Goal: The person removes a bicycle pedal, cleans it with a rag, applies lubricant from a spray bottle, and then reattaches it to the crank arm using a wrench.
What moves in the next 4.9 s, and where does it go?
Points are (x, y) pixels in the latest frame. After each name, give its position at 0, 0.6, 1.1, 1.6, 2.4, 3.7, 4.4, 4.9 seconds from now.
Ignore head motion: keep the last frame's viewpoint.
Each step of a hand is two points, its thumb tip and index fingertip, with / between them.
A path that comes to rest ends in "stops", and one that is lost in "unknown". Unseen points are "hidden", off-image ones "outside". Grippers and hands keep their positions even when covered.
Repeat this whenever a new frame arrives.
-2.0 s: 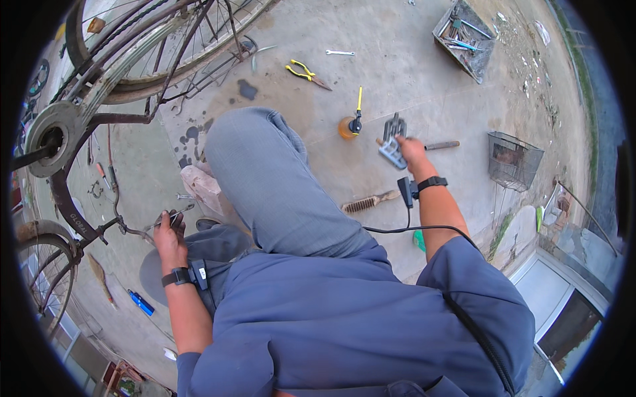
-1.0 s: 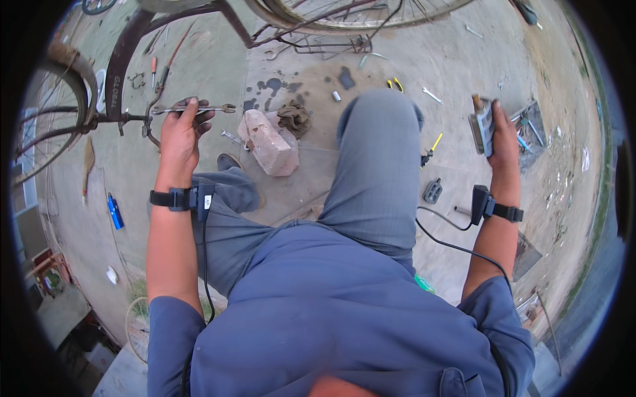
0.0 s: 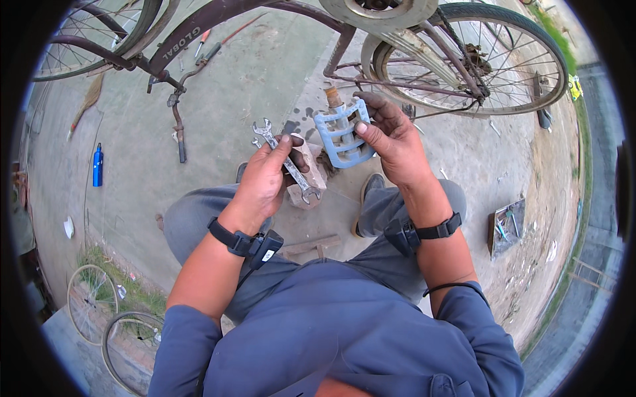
light blue bicycle pedal: (344, 133) (501, 246) (439, 247) (435, 235) (435, 206) (448, 139) (363, 116) (342, 128)
silver open-end wrenches: (286, 162) (286, 152) (298, 179) (307, 156) (317, 177) (341, 175) stops
oil can with yellow nozzle: (428, 232) (428, 232) (428, 232) (428, 232) (428, 232) (428, 232) (428, 232) (439, 210)
left hand: (285, 137)/(297, 144) (284, 128)/(291, 134) (299, 160)/(302, 166) (305, 170)/(300, 164) (306, 182)/(307, 178) (444, 145)/(440, 131) (357, 113)/(355, 107) (333, 126)/(335, 118)
right hand: (359, 123)/(358, 96) (514, 246)/(510, 238) (451, 246)/(448, 240) (445, 233)/(441, 227) (444, 211)/(440, 205) (461, 136)/(452, 118) (421, 237)/(428, 242) (442, 210)/(442, 212)

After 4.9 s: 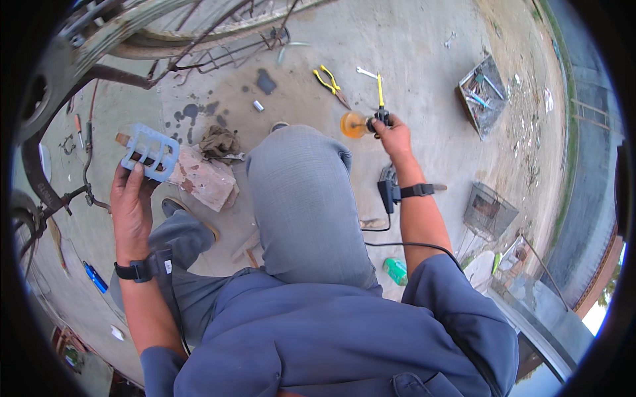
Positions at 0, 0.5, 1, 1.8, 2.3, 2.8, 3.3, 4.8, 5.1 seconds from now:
light blue bicycle pedal: (150, 152) (128, 189) (98, 225) (109, 225) (81, 240) hidden hidden (116, 237) (113, 246)
oil can with yellow nozzle: (364, 124) hidden hidden hidden hidden (91, 337) (88, 353) (101, 365) (90, 362)
left hand: (136, 165)/(140, 149) (107, 194)/(114, 171) (86, 232)/(93, 201) (101, 231)/(106, 203) (74, 252)/(71, 214) unknown
right hand: (373, 120)/(377, 120) (135, 75)/(167, 28) (43, 255)/(39, 210) (89, 313)/(44, 238) (129, 234)/(93, 151) (181, 147)/(162, 108) (176, 160)/(158, 113) (183, 231)/(157, 204) (175, 255)/(149, 224)

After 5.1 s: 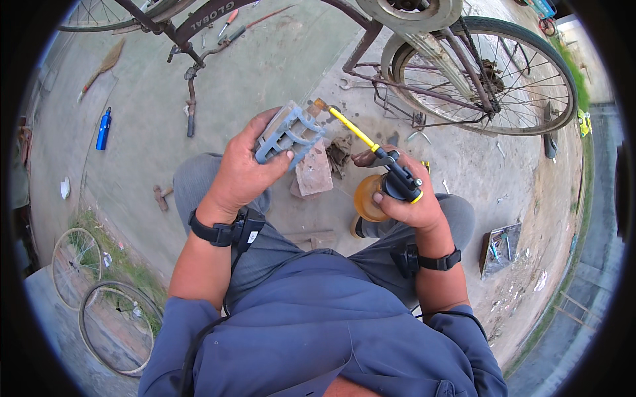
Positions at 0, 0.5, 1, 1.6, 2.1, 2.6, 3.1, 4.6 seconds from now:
light blue bicycle pedal: (289, 135) (302, 141) (308, 139) (307, 139) (307, 139) (306, 139) (307, 140) (305, 131)
oil can with yellow nozzle: (387, 190) (395, 195) (401, 196) (401, 196) (401, 196) (400, 197) (403, 195) (408, 196)
left hand: (290, 155)/(283, 111) (299, 160)/(297, 114) (301, 158)/(308, 116) (299, 157)/(309, 118) (301, 156)/(313, 116) (300, 157)/(305, 116) (305, 158)/(302, 114) (310, 146)/(307, 114)
right hand: (377, 198)/(370, 163) (385, 202)/(383, 172) (390, 202)/(390, 173) (393, 204)/(388, 174) (394, 203)/(388, 171) (391, 207)/(385, 173) (395, 205)/(388, 171) (399, 203)/(395, 168)

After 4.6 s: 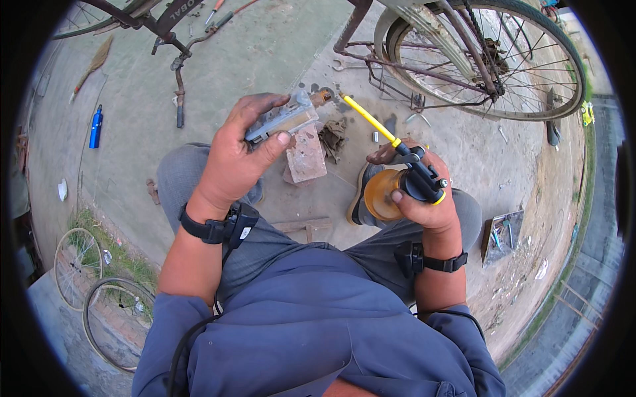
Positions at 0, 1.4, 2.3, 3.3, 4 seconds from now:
left hand: (288, 134)/(285, 98) (289, 145)/(301, 114) (287, 143)/(293, 109) (294, 144)/(293, 109) (289, 138)/(284, 102)

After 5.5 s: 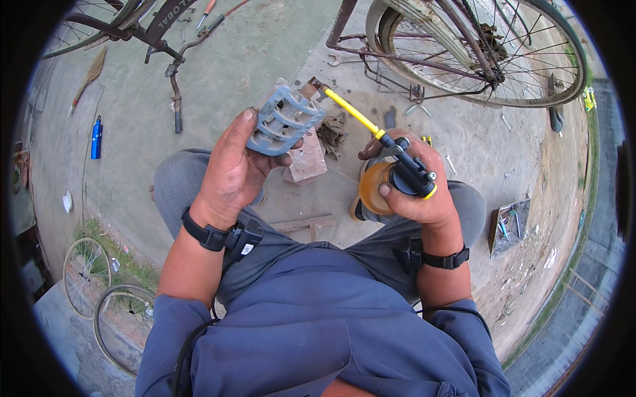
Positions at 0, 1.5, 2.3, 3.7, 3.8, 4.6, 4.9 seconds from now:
light blue bicycle pedal: (285, 119) (275, 132) (274, 136) (281, 128) (281, 128) (276, 130) (269, 127)
left hand: (244, 110)/(281, 107) (242, 116)/(290, 114) (256, 134)/(280, 112) unknown
right hand: (384, 189)/(379, 152) (387, 196)/(385, 154) (391, 190)/(388, 156) (380, 197)/(374, 161) (380, 197)/(375, 162) (380, 200)/(375, 166) (382, 197)/(377, 162)

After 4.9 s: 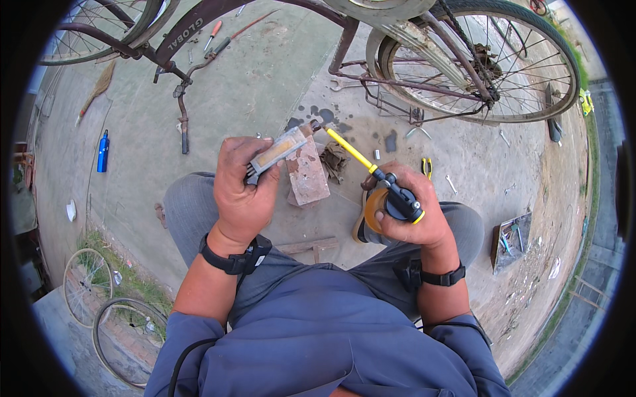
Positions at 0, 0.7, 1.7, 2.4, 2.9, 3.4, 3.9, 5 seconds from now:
light blue bicycle pedal: (278, 153) (278, 136) (344, 132) (340, 134) (377, 70) outside outside outside
oil can with yellow nozzle: (391, 206) (513, 162) hidden hidden hidden (459, 182) stops
left hand: (275, 162)/(265, 143) (262, 134)/(272, 128) (342, 137)/(335, 108) (338, 140)/(332, 119) (374, 73)/(360, 54) outside outside outside
right hand: (383, 217)/(378, 184) (515, 153)/(516, 151) (418, 230)/(420, 233) (459, 224)/(467, 224) (448, 127)/(440, 80) (435, 1)/(419, 14) outside outside

